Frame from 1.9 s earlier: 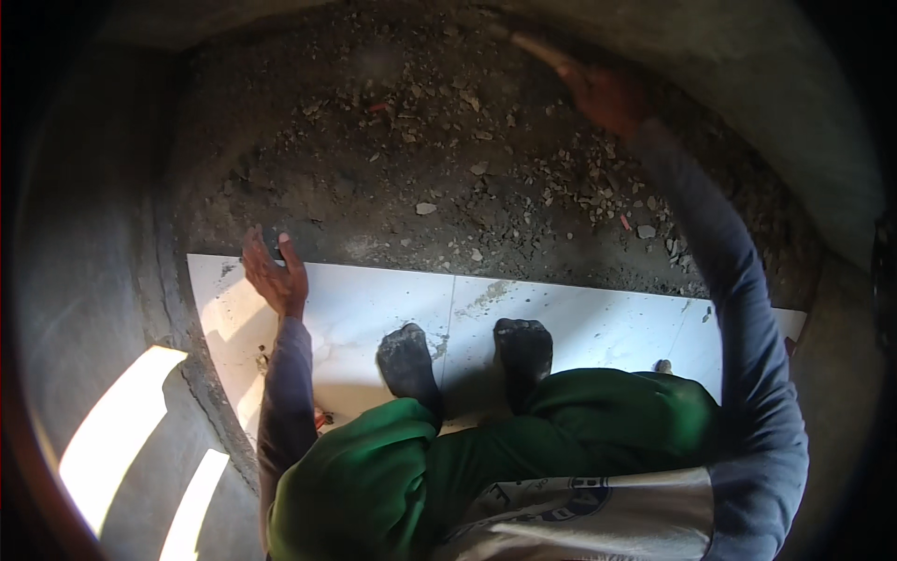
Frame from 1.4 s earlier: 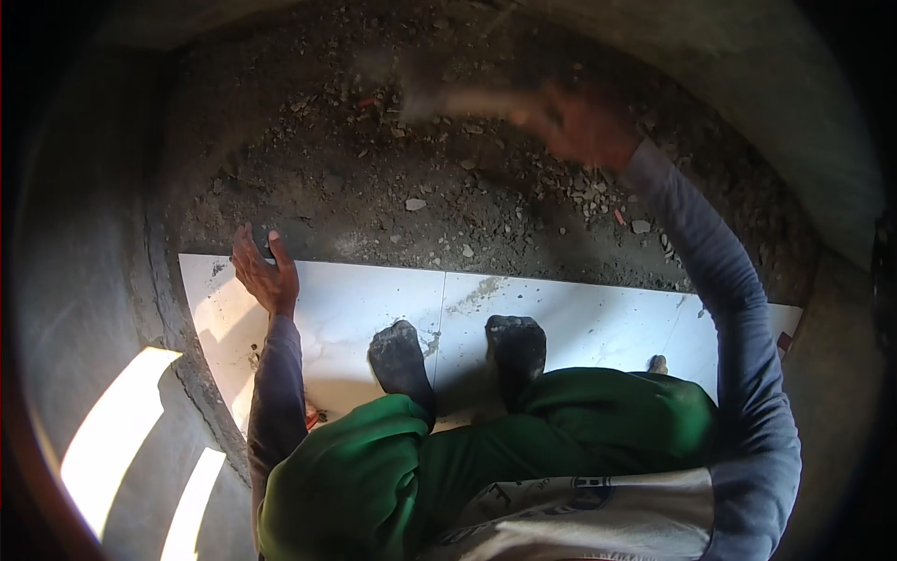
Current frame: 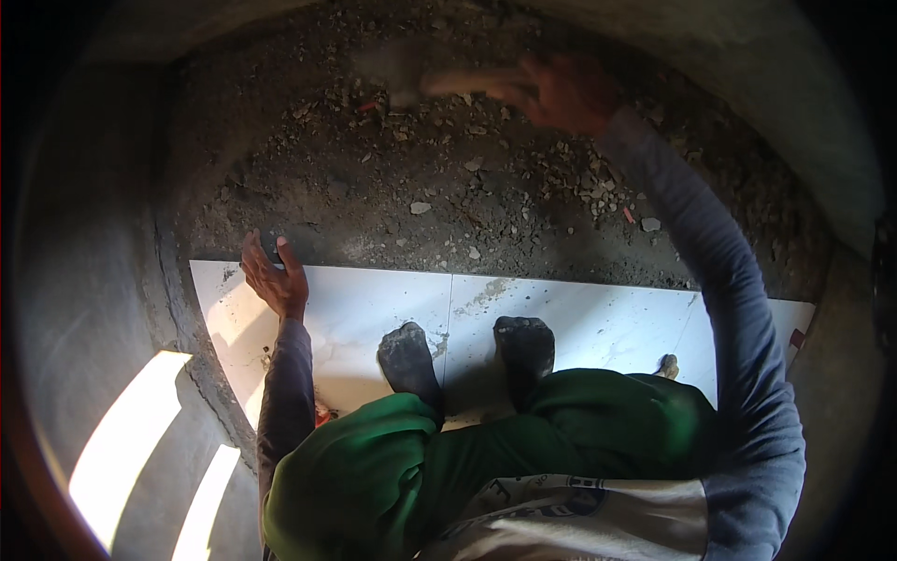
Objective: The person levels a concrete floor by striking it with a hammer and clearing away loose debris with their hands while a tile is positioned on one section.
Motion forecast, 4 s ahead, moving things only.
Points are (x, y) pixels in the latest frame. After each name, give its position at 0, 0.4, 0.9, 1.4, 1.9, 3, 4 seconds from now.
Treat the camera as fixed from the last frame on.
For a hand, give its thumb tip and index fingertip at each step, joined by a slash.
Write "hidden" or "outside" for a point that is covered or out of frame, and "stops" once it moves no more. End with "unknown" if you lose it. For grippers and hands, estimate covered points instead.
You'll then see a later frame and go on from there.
hammer with wooden handle: (455, 83) (508, 60) (486, 61) (457, 64) (617, 75) (492, 47) (548, 218)
left hand: (283, 240)/(258, 231) (277, 229)/(255, 224) (455, 77)/(465, 56) (310, 240)/(315, 218) (284, 290)/(279, 277) (493, 164)/(484, 125) (369, 255)/(354, 228)
right hand: (509, 86)/(539, 69) (546, 87)/(553, 85) (593, 124)/(594, 113) (494, 92)/(494, 67) (636, 115)/(631, 90) (543, 78)/(537, 55) (619, 190)/(628, 163)

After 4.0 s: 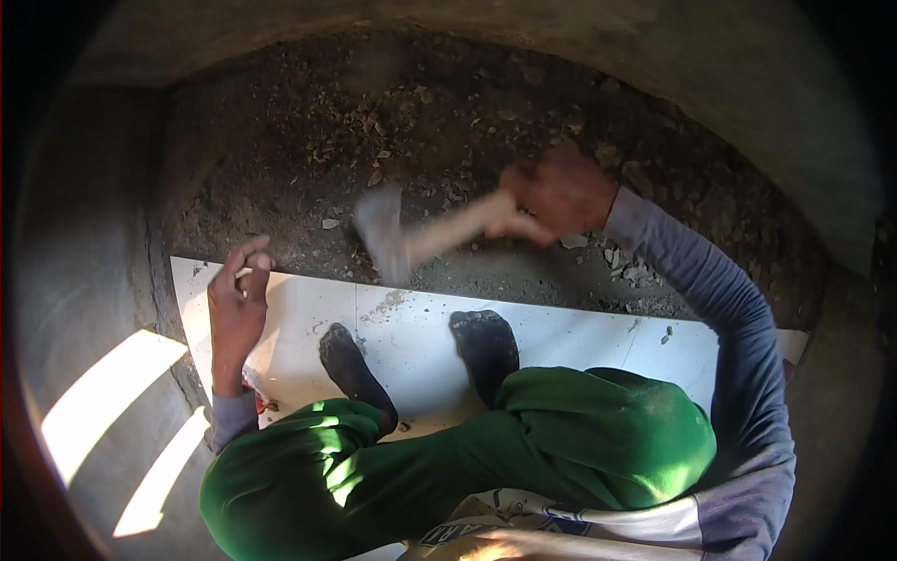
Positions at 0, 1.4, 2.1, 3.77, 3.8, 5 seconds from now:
hammer with wooden handle: (437, 234) (498, 62) (446, 182) (507, 63) (503, 61) (466, 72)
left hand: (263, 258)/(260, 237) (275, 316)/(281, 291) (276, 314)/(282, 289) (276, 291)/(283, 273) stops
right hand: (510, 205)/(534, 178) (514, 130)/(527, 110) (483, 172)/(487, 143) (525, 104)/(544, 93) (527, 100)/(550, 92) (495, 134)/(506, 104)

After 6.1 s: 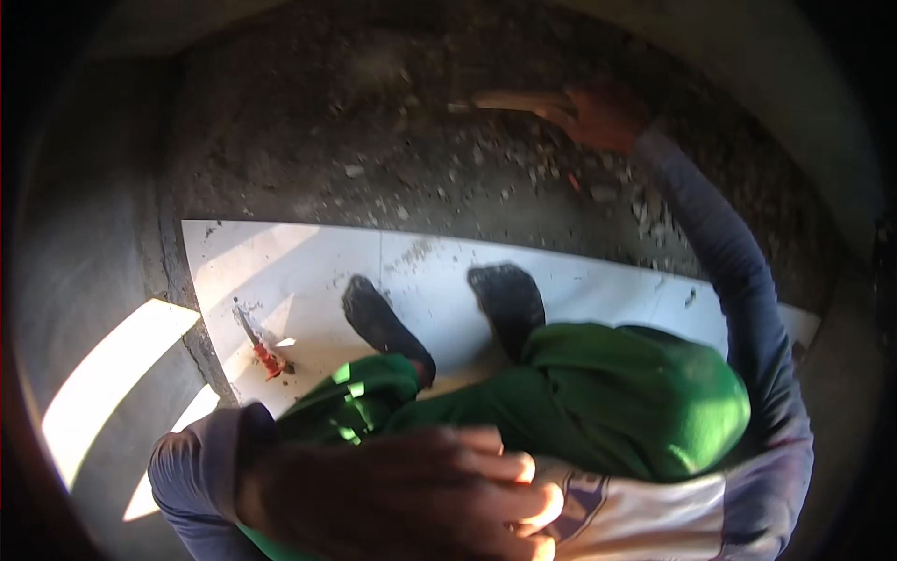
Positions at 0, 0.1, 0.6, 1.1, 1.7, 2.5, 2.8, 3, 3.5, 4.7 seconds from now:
hammer with wooden handle: (502, 101) (496, 134) (554, 140) (540, 69) (437, 115) (457, 97) (544, 20) (428, 199) (504, 69) (561, 79)
left hand: outside/(525, 543) (495, 560)/(516, 537) outside/(504, 558) (471, 357)/(500, 315) (294, 371)/(306, 299) (365, 366)/(367, 308) (373, 363)/(382, 307) (367, 352)/(372, 298) (375, 346)/(377, 297) (563, 427)/(703, 345)
right hand: (541, 111)/(576, 109) (538, 147)/(570, 143) (588, 169)/(606, 161) (577, 101)/(599, 89) (513, 113)/(540, 91) (514, 104)/(541, 88) (560, 58)/(583, 68) (497, 141)/(513, 110) (539, 93)/(538, 75) (571, 92)/(584, 102)

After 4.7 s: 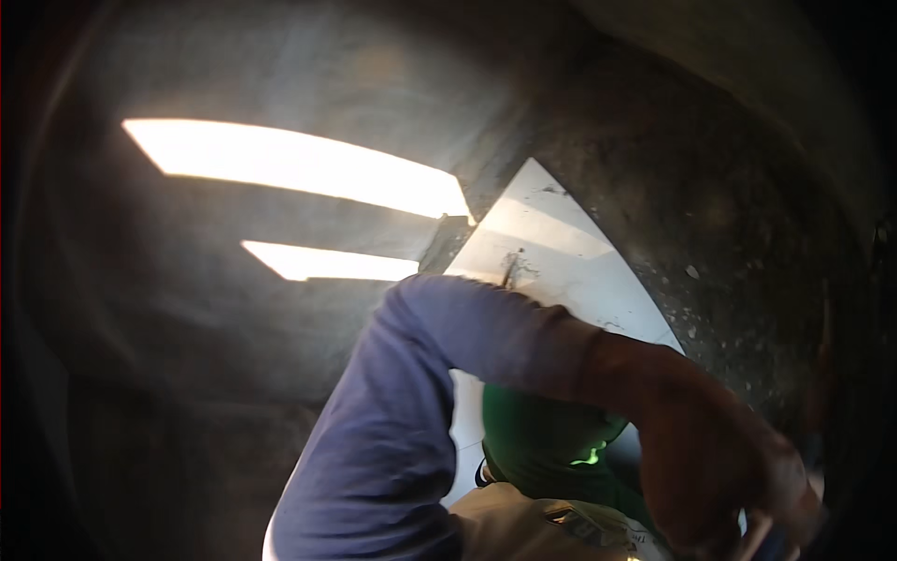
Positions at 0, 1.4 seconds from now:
hammer with wooden handle: (826, 323) (861, 298)
left hand: (719, 528)/(788, 528) (656, 441)/(679, 425)
right hand: (824, 340)/(824, 355) (833, 351)/(846, 343)

